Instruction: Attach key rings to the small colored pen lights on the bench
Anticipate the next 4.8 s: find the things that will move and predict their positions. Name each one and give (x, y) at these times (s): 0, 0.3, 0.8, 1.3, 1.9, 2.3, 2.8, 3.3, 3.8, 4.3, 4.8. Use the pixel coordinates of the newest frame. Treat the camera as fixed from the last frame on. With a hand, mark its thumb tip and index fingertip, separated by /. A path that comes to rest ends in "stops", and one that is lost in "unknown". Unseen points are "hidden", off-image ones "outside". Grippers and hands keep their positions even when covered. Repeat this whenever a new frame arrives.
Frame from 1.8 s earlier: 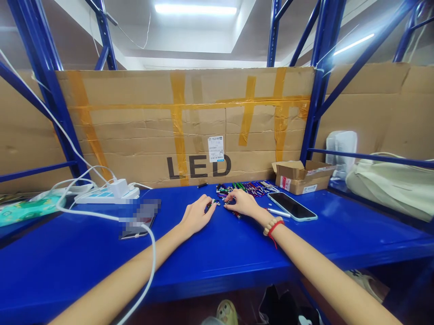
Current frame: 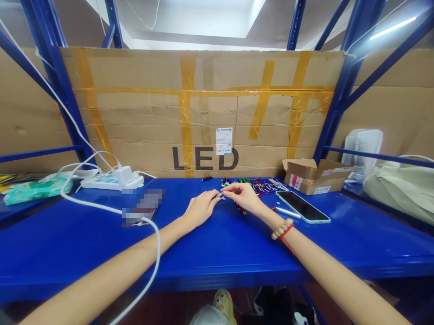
small metal key ring: (221, 193) (224, 199) (223, 203) (224, 199) hidden hidden hidden hidden hidden hidden hidden
left hand: (219, 197)/(221, 199) (220, 202)/(223, 204) (220, 205)/(222, 208) (221, 203)/(224, 205) (223, 199)/(219, 201) (222, 197)/(217, 199) (217, 194)/(213, 194) stops
right hand: (222, 192)/(220, 192) (224, 198)/(226, 202) (221, 203)/(229, 213) (223, 196)/(230, 210) (239, 178)/(243, 191) (244, 195)/(249, 201) (228, 199)/(226, 192) (236, 198)/(228, 196) (239, 196)/(231, 192) (244, 190)/(237, 184) (242, 192)/(240, 189)

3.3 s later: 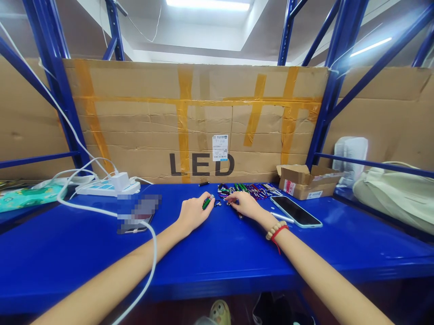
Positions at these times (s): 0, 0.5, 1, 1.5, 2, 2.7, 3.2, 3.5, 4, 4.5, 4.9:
bunch of small green and dark pen lights: (206, 203) (206, 203) (206, 203) (206, 203) (206, 204) (204, 202) (204, 202) (203, 201) (202, 196) (197, 192) (192, 190)
small metal key ring: hidden hidden hidden hidden hidden hidden hidden (235, 193) (219, 195) (200, 184) (199, 196)
left hand: (212, 199)/(210, 200) (212, 199)/(209, 200) (213, 199)/(211, 200) (213, 198)/(211, 200) (213, 199)/(210, 201) (211, 198)/(208, 200) (211, 198)/(208, 201) (208, 196)/(206, 199) (207, 193)/(205, 193) (202, 192)/(200, 189) (202, 192)/(197, 192)
right hand: (232, 203)/(225, 201) (235, 201)/(227, 198) (240, 195)/(233, 190) (238, 198)/(236, 194) (240, 202)/(235, 198) (237, 193)/(237, 188) (234, 197)/(235, 193) (235, 197)/(237, 194) (223, 197)/(220, 196) (206, 195)/(198, 184) (203, 197)/(197, 192)

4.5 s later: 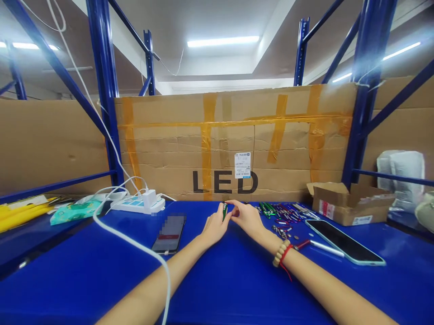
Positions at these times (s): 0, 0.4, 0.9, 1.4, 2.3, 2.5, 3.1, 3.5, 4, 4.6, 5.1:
bunch of small green and dark pen lights: (224, 212) (220, 210) (220, 213) (228, 211) (241, 235) (244, 235) (228, 219) (227, 219) (228, 219) (238, 228) (238, 225)
small metal key ring: (227, 204) (227, 216) (226, 214) (233, 209) (244, 235) (247, 234) hidden hidden hidden hidden hidden
small metal key ring: hidden hidden hidden hidden hidden hidden hidden hidden (271, 224) (254, 214) (245, 219)
left hand: (230, 212)/(227, 209) (230, 213)/(224, 212) (226, 204)/(223, 211) (232, 213)/(233, 219) (243, 237)/(243, 243) (246, 237)/(247, 245) (236, 215)/(233, 222) (236, 215)/(234, 222) (237, 215)/(234, 223) (247, 226)/(247, 231) (246, 225)/(246, 228)
right hand: (234, 216)/(225, 204) (231, 218)/(225, 212) (230, 213)/(227, 214) (235, 208)/(233, 209) (245, 236)/(253, 245) (244, 234)/(256, 249) (265, 206)/(273, 219) (271, 213)/(281, 222) (274, 225)/(273, 225) (255, 215)/(253, 213) (246, 220)/(245, 221)

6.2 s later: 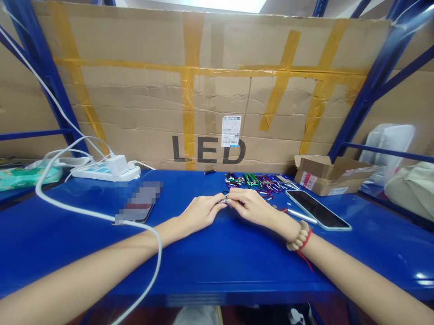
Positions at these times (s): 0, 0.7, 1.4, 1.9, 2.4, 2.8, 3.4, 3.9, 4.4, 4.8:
bunch of small green and dark pen lights: (222, 200) (216, 194) (209, 187) (215, 192) (217, 193) (217, 194) (215, 190) (211, 190) (214, 193) (217, 193)
right hand: (226, 200)/(231, 210) (248, 169)/(247, 183) (243, 195)/(240, 195) (240, 196)/(241, 198) (226, 190)/(222, 190) (228, 187)/(225, 188) (228, 193)/(227, 188) (231, 201)/(229, 196) (230, 189)/(228, 184) (228, 189)/(223, 186)

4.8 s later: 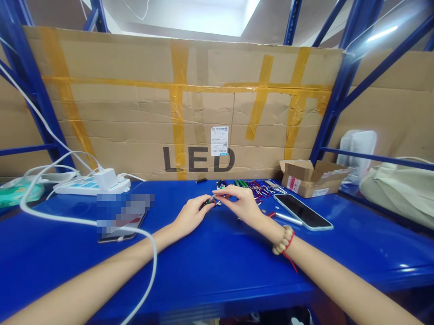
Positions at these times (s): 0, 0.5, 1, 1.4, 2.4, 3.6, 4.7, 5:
small metal key ring: hidden hidden hidden hidden hidden hidden (227, 193) (216, 195)
left hand: (214, 203)/(217, 204) (210, 197)/(210, 201) (210, 196)/(209, 200) (208, 195)/(208, 200) (214, 201)/(216, 204) (212, 200)/(210, 204) (215, 203)/(215, 206) (214, 202)/(215, 206)
right hand: (216, 197)/(212, 195) (217, 197)/(213, 185) (212, 202)/(213, 195) (220, 197)/(222, 199) (216, 195)/(216, 195) (240, 191)/(241, 189) (228, 193)/(228, 194) (217, 195)/(216, 195)

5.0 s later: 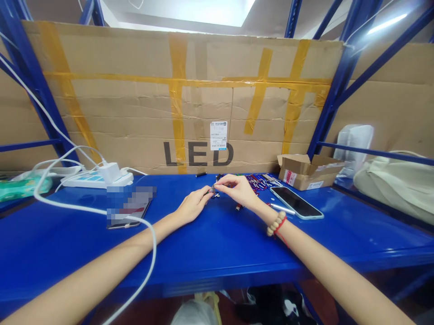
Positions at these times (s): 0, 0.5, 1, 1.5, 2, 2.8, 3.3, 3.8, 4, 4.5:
bunch of small green and dark pen lights: (210, 191) (213, 197) (214, 204) (206, 195) (201, 191) (205, 190) (193, 196) (190, 202) (194, 198) (235, 241)
small metal key ring: (214, 186) (217, 194) (217, 203) hidden hidden hidden hidden hidden hidden hidden
left hand: (212, 193)/(214, 197) (215, 199)/(216, 203) (215, 206)/(216, 208) (211, 194)/(211, 197) (208, 190)/(206, 194) (209, 194)/(208, 192) (197, 200)/(195, 196) (195, 201)/(194, 199) (197, 202)/(197, 199) (230, 245)/(229, 236)
right hand: (215, 186)/(214, 186) (217, 195)/(220, 197) (215, 204)/(223, 207) (225, 181)/(226, 186) (243, 185)/(245, 186) (245, 185)/(245, 183) (243, 196)/(245, 193) (246, 195)/(247, 192) (245, 190)/(247, 189) (250, 184)/(257, 188)

